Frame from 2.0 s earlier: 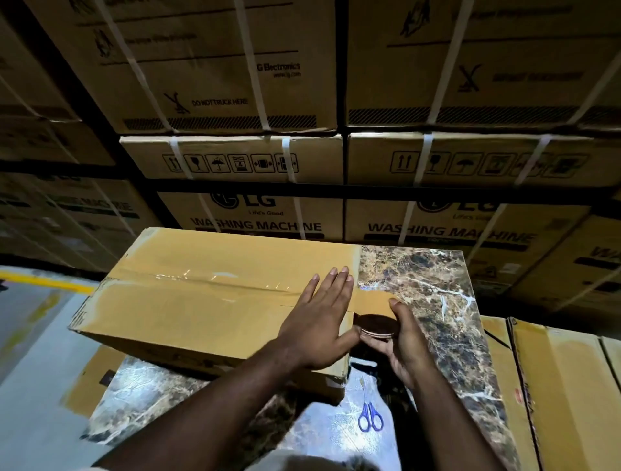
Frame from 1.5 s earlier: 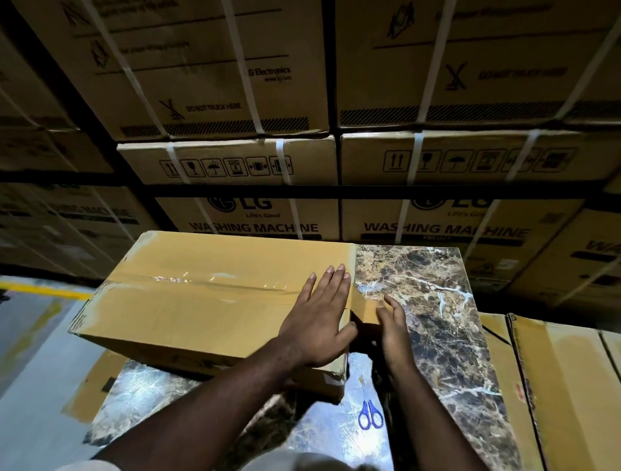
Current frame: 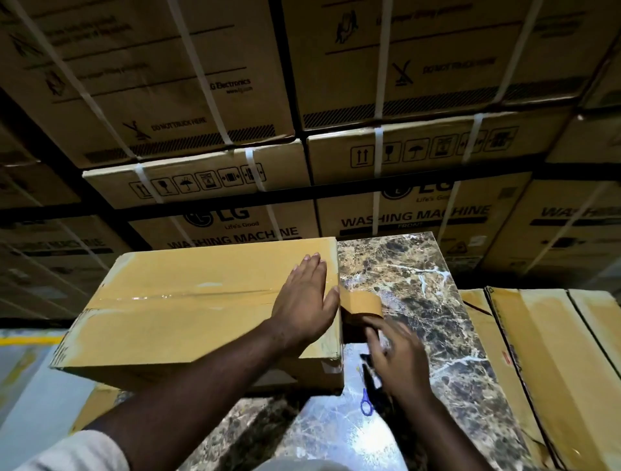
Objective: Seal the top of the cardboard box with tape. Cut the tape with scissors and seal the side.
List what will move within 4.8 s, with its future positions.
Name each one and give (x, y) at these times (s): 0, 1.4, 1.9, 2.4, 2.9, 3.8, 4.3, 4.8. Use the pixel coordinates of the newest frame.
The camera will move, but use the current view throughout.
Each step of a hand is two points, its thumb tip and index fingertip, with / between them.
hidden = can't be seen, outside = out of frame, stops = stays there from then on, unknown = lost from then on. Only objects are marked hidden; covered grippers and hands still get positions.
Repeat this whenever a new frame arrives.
brown packing tape roll: (364, 309) (374, 310) (378, 308) (393, 292) (401, 270) (324, 228) (310, 239) (317, 249)
blue-handled scissors: (366, 396) (400, 367) (373, 343) (354, 315) (353, 323) (379, 337) (387, 357) (387, 357)
left hand: (336, 284)/(323, 255) (368, 288)/(363, 285) (360, 297)/(371, 293) (368, 292)/(378, 287) (377, 278)/(384, 270) (313, 258)/(313, 239) (305, 268)/(301, 253) (308, 275)/(310, 259)
right hand: (370, 329)/(365, 319) (408, 383)/(411, 379) (363, 352)/(367, 370) (352, 307)/(342, 336) (342, 330)/(347, 349) (375, 338)/(378, 340) (331, 295)/(335, 271) (337, 277)/(362, 242)

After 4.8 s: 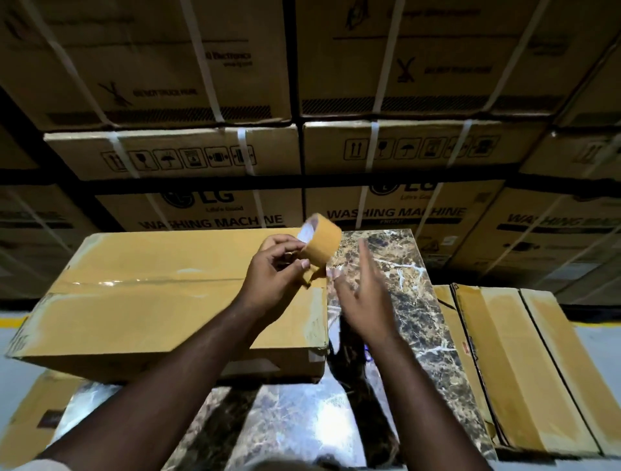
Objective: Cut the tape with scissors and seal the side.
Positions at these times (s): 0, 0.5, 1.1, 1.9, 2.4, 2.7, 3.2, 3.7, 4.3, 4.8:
brown packing tape roll: (319, 239) (305, 258) (310, 266) (322, 279) (325, 269) (323, 272) (319, 280) (311, 388) (322, 361) (329, 351)
left hand: (304, 265)/(307, 248) (285, 273)/(297, 235) (290, 244)/(295, 236) (327, 212)/(326, 212) (309, 226)/(317, 229) (321, 227)/(309, 235) (315, 228)/(319, 234) (319, 241)/(328, 230) (340, 283)/(341, 251) (336, 235)/(322, 225)
right hand: (334, 268)/(359, 235) (289, 280)/(309, 269) (298, 274)/(316, 283) (330, 262)/(324, 273) (331, 249)/(323, 259) (329, 251)/(320, 266) (324, 278)/(322, 299) (324, 363)/(315, 373) (328, 337)/(323, 352) (338, 329)/(328, 347)

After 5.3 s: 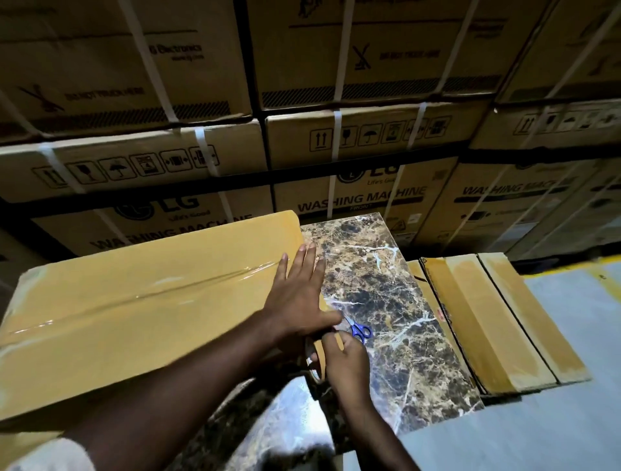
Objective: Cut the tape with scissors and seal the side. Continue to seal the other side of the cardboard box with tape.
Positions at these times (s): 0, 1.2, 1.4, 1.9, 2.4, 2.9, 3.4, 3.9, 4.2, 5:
brown packing tape roll: (320, 357) (329, 360) (329, 360) (328, 359) (332, 368) (334, 373) (315, 393) (318, 392) (304, 394) (297, 381)
blue-handled scissors: (356, 328) (358, 331) (354, 329) (360, 339) (353, 325) (341, 337) (362, 351) (368, 349) (351, 348) hidden
left hand: (342, 311)/(324, 255) (318, 319)/(315, 283) (314, 351)/(305, 321) (325, 337)/(310, 334) (325, 341)/(324, 343) (326, 346)/(328, 349) (312, 365)/(310, 374) (314, 361)/(312, 371) (299, 366)/(300, 378) (290, 351)/(291, 358)
right hand: (325, 330)/(319, 352) (359, 337)/(359, 337) (351, 340)/(363, 341) (382, 345)/(378, 343) (364, 336)/(354, 335) (352, 346)/(360, 334) (380, 360)/(388, 355) (374, 360)/(377, 362) (352, 344)/(352, 345) (312, 322)/(295, 287)

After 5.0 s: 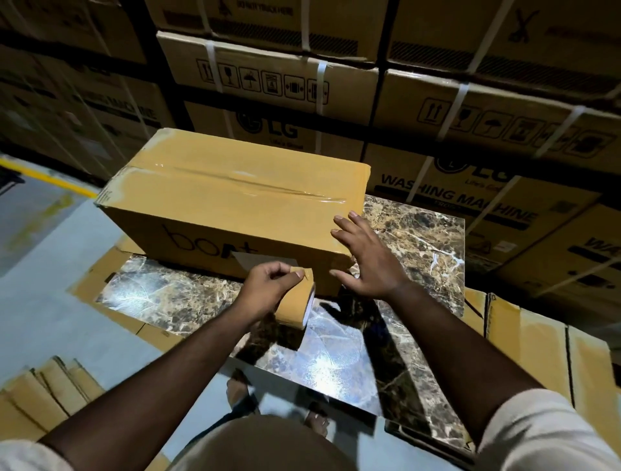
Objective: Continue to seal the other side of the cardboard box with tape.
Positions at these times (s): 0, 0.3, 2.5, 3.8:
brown packing tape roll: (296, 301) (275, 246) (108, 143) (80, 229)
left hand: (301, 272)/(300, 279) (279, 208)/(276, 215) (188, 158)/(193, 169) (157, 151)/(158, 133)
right hand: (333, 263)/(333, 228) (312, 209)/(309, 216) (102, 128)/(109, 151) (95, 204)/(99, 232)

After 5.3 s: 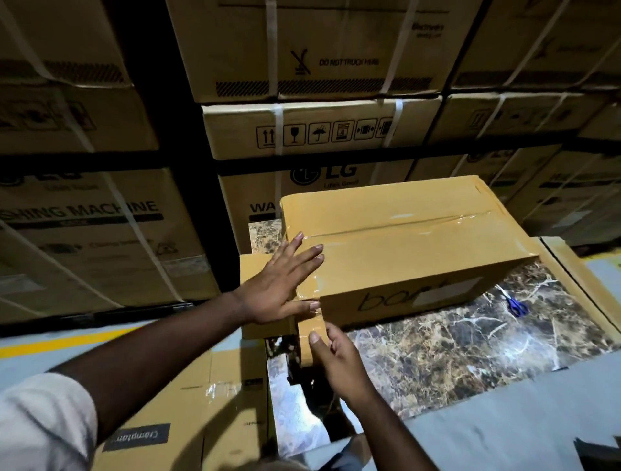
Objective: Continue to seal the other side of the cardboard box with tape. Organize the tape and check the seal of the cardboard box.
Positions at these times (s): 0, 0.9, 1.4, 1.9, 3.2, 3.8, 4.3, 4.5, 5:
brown packing tape roll: (310, 340) (305, 346) (312, 339) (312, 339) (312, 339) (315, 346) (309, 367) (309, 367) (305, 382)
blue-handled scissors: (513, 303) (513, 303) (513, 303) hidden (483, 324) (364, 325) (350, 324) (329, 324) (341, 342)
left hand: (317, 300)/(321, 252) (314, 307)/(326, 265) (324, 275)/(333, 263) (472, 251)/(460, 227) (451, 274)/(450, 256) (316, 318)/(298, 320) (306, 327)/(307, 337) (307, 327)/(307, 338) (313, 347)/(311, 354)
right hand: (312, 332)/(306, 327) (317, 324)/(316, 331) (353, 298)/(341, 277) (533, 285)/(527, 274) (478, 330)/(474, 321) (372, 337)/(366, 330) (355, 331)/(368, 328) (332, 332)/(339, 337) (352, 351)/(362, 351)

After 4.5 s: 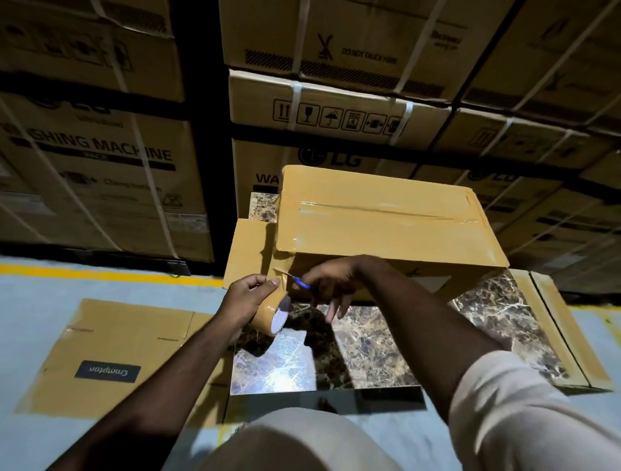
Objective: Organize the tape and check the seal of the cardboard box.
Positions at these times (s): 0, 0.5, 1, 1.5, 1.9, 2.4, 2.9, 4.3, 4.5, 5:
brown packing tape roll: (272, 312) (265, 326) (376, 349) (485, 346) (500, 331) (532, 316) (510, 310) (508, 303) stops
blue-handled scissors: (299, 282) (306, 300) (446, 342) (476, 331) (481, 328) stops
left hand: (278, 279)/(277, 289) (280, 299)/(277, 306) (389, 323)/(383, 327) (490, 320)/(484, 327) (501, 307)/(497, 312) (512, 287)/(513, 290) (495, 287)/(488, 287) (515, 251)/(526, 247) (436, 242)/(443, 235) (303, 235)/(304, 215)
right hand: (299, 286)/(306, 297) (314, 309)/(323, 312) (448, 349)/(463, 364) (484, 334)/(499, 337) (495, 328)/(492, 325) (546, 302)/(541, 318) (517, 304)/(531, 313) (545, 242)/(554, 239) (488, 228)/(492, 225) (322, 223)/(319, 224)

